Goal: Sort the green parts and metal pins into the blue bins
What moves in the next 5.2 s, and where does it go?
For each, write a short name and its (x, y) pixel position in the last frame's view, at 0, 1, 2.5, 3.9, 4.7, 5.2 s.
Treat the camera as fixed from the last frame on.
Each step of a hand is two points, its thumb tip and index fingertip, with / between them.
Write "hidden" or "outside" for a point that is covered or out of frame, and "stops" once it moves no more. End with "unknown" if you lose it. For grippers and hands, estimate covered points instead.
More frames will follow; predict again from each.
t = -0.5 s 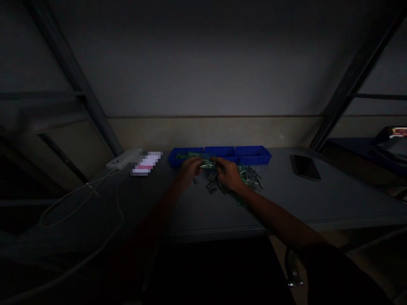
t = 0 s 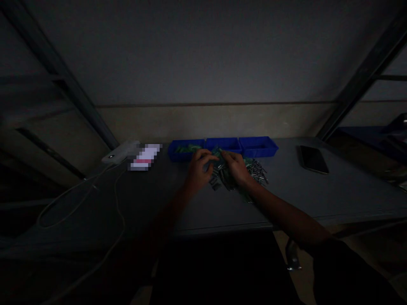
small clear packet of green parts: (216, 156) (211, 161) (217, 155) (197, 151) (195, 148) (195, 148)
left hand: (213, 164)/(218, 161) (207, 160)/(213, 156) (212, 159)/(214, 158) (202, 152)/(198, 143) (224, 165)/(222, 155) (210, 148)/(219, 155)
right hand: (222, 150)/(220, 162) (219, 163)/(214, 165) (220, 155)/(216, 158) (232, 154)/(232, 150) (231, 150)/(229, 152) (228, 149)/(225, 150)

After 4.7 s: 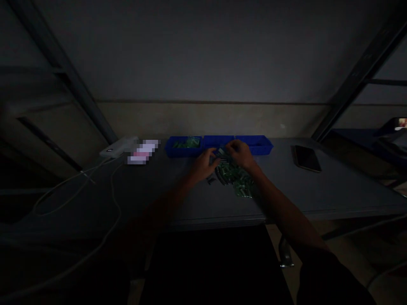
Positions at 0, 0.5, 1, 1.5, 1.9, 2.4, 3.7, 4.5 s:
small clear packet of green parts: (222, 153) (217, 150) (207, 144) (213, 150) (214, 149) (215, 151) (216, 152) (191, 139)
left hand: (219, 160)/(219, 151) (206, 143)/(215, 151) (207, 145)/(203, 138) (212, 151)/(208, 143) (212, 152)/(208, 144) (207, 155)/(213, 156) (210, 154)/(214, 151) (186, 139)/(184, 137)
right hand: (227, 146)/(225, 149) (223, 145)/(221, 146) (222, 148)/(221, 143) (230, 148)/(224, 150) (223, 147)/(220, 150) (221, 150)/(220, 146) (221, 147)/(219, 151) (217, 153)/(215, 151)

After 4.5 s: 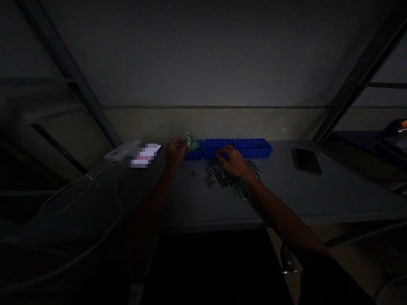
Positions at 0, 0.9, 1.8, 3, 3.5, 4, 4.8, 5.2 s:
small clear packet of green parts: hidden hidden (216, 155) (211, 154) (217, 151) (211, 152) (213, 152) (197, 140)
left hand: (187, 142)/(185, 140) (203, 150)/(198, 145) (215, 147)/(218, 152) (210, 149)/(212, 151) (214, 158)/(219, 155) (210, 148)/(212, 149) (208, 143)/(215, 153) (200, 141)/(198, 139)
right hand: (217, 156)/(215, 154) (234, 155)/(235, 151) (217, 158)/(212, 157) (213, 158)/(212, 155) (221, 148)/(222, 155) (217, 159)/(212, 155) (219, 153)/(215, 152) (216, 157)/(214, 156)

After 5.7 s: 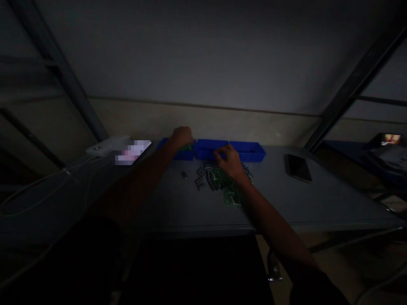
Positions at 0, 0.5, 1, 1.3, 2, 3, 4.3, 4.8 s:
small clear packet of green parts: hidden hidden hidden hidden (248, 164) hidden (238, 164) (229, 160)
pile of metal pins and green parts: (225, 180) (225, 180) (225, 180) (225, 180) (233, 175) (221, 185) (220, 186) (215, 187)
right hand: (215, 153)/(214, 153) (223, 153)/(221, 155) (218, 182)/(214, 169) (217, 172)/(217, 168) (248, 152)/(245, 160) (221, 163)/(220, 172) (245, 152)/(242, 161) (233, 146)/(230, 152)

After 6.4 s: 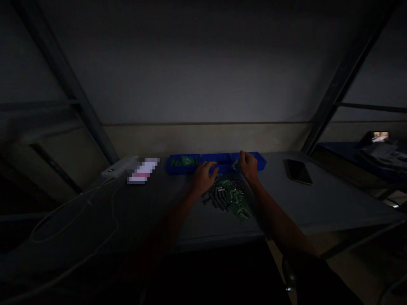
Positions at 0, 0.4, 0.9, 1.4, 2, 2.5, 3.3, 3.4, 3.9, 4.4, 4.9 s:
small clear packet of green parts: (237, 165) (222, 168) (214, 168) (214, 169) (212, 170) (210, 164) (214, 168) (214, 169) (214, 170) (213, 167) (167, 157)
left hand: (218, 168)/(218, 165) (217, 168)/(216, 167) (211, 165)/(210, 166) (208, 163)/(208, 165) (209, 164)/(209, 165) (211, 166)/(210, 162) (213, 169)/(212, 164) (213, 170)/(212, 163) (214, 170)/(212, 163) (210, 167)/(211, 159) (160, 155)/(158, 149)
right hand: (241, 151)/(238, 160) (227, 155)/(229, 166) (218, 163)/(219, 168) (215, 167)/(217, 170) (219, 171)/(210, 166) (216, 163)/(219, 169) (220, 166)/(220, 168) (219, 168)/(218, 169) (216, 166)/(218, 170) (216, 166)/(216, 167) (221, 164)/(219, 165)

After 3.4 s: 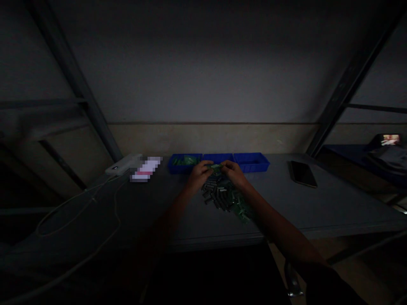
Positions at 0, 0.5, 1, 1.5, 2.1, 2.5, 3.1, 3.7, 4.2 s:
small clear packet of green parts: (216, 169) (216, 170) (215, 167) (169, 157) (175, 160) hidden hidden hidden hidden
left hand: (215, 170)/(214, 164) (216, 170)/(214, 163) (212, 168)/(213, 159) (163, 154)/(161, 148) (174, 157)/(174, 154) (185, 158)/(186, 155) (210, 170)/(212, 167) (213, 174)/(214, 172) (210, 173)/(211, 171)
right hand: (222, 168)/(220, 169) (218, 167)/(221, 170) (218, 166)/(218, 167) (224, 165)/(221, 165) (222, 166)/(218, 166) (224, 169)/(221, 169) (221, 173)/(222, 178) (218, 177)/(219, 181) (212, 182)/(212, 163)

